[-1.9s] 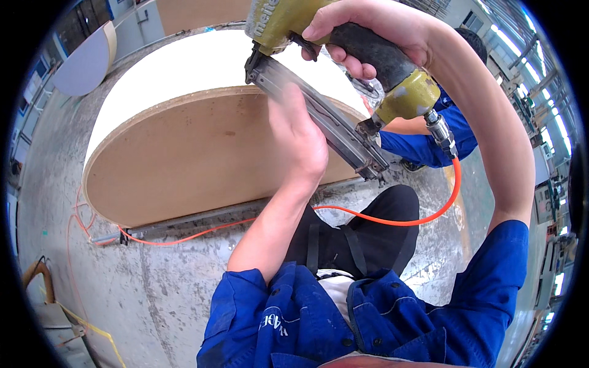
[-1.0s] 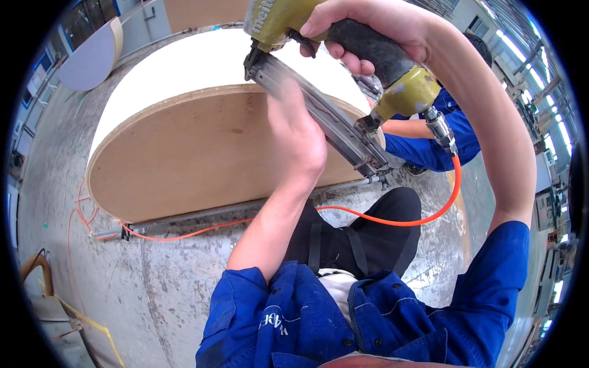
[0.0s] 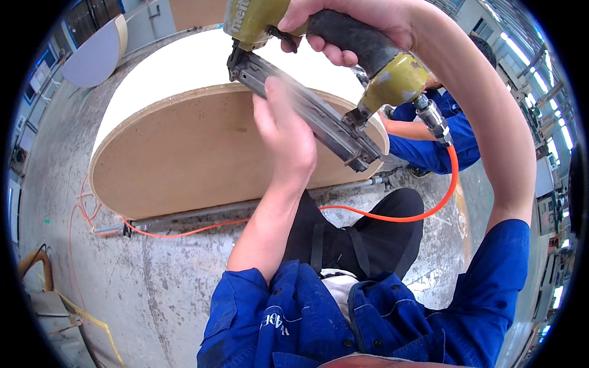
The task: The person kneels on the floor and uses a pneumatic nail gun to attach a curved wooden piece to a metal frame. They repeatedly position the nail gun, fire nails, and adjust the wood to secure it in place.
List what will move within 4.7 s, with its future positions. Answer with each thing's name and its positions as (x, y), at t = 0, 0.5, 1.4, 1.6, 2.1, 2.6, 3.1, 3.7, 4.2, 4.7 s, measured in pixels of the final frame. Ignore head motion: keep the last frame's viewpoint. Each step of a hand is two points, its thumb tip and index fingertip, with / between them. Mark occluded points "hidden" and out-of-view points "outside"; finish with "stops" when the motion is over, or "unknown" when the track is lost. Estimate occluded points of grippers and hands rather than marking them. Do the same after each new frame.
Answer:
yellow-green pneumatic nail gun: (310, 52) (310, 52) (316, 49) (358, 71) (381, 194) (374, 214) (356, 225) stops
claw hammer with wooden handle: hidden hidden hidden hidden (251, 259) (251, 267) (265, 122) (370, 80) (371, 73) (386, 50)
left hand: (270, 82)/(285, 64) (266, 80)/(284, 62) (284, 85)/(299, 76) (299, 169)/(299, 167) (259, 273)/(245, 262) (254, 268)/(249, 268) (268, 166)/(254, 114) (360, 91)/(373, 72) (361, 85)/(373, 62) (376, 66)/(386, 44)
right hand: (284, 23)/(293, 43) (288, 21)/(296, 38) (302, 23)/(301, 35) (371, 104)/(358, 90) (388, 208)/(391, 199) (374, 223)/(374, 219) (357, 233)/(360, 231) stops

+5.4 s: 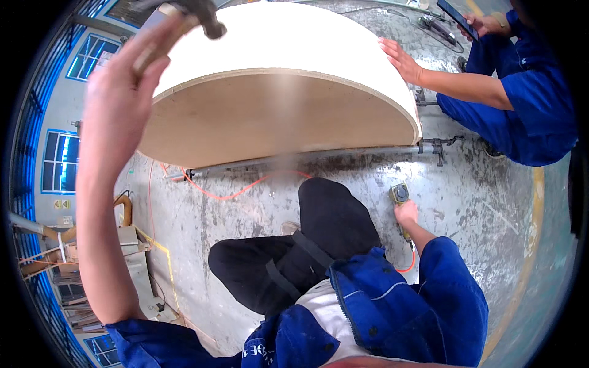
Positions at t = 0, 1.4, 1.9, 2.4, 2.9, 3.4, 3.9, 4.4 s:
claw hammer with wooden handle: (175, 28) (155, 45) (163, 51) (100, 67) (155, 72) (92, 83) (148, 79) (91, 91)
left hand: (158, 60)/(162, 18) (144, 90)/(145, 47) (144, 81)/(144, 44) (124, 85)/(114, 50) (145, 92)/(141, 53) (114, 97)/(100, 67) (141, 99)/(141, 58) (111, 104)/(101, 75)

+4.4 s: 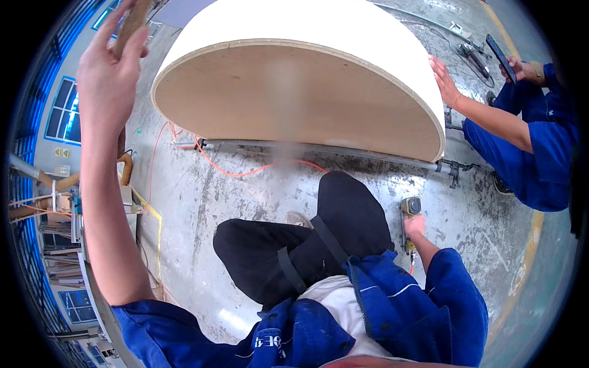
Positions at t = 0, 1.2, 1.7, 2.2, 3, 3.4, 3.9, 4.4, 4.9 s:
claw hammer with wooden handle: (134, 20) (177, 42) (171, 4) (245, 14) outside (230, 63) (267, 233) hidden hidden
left hand: (152, 41)/(151, 7) (161, 53)/(159, 20) (191, 23)/outside (226, 27)/outside (291, 6)/outside (235, 84)/(241, 50) (270, 234)/(268, 230) (278, 250)/(276, 248) (232, 192)/(232, 186)

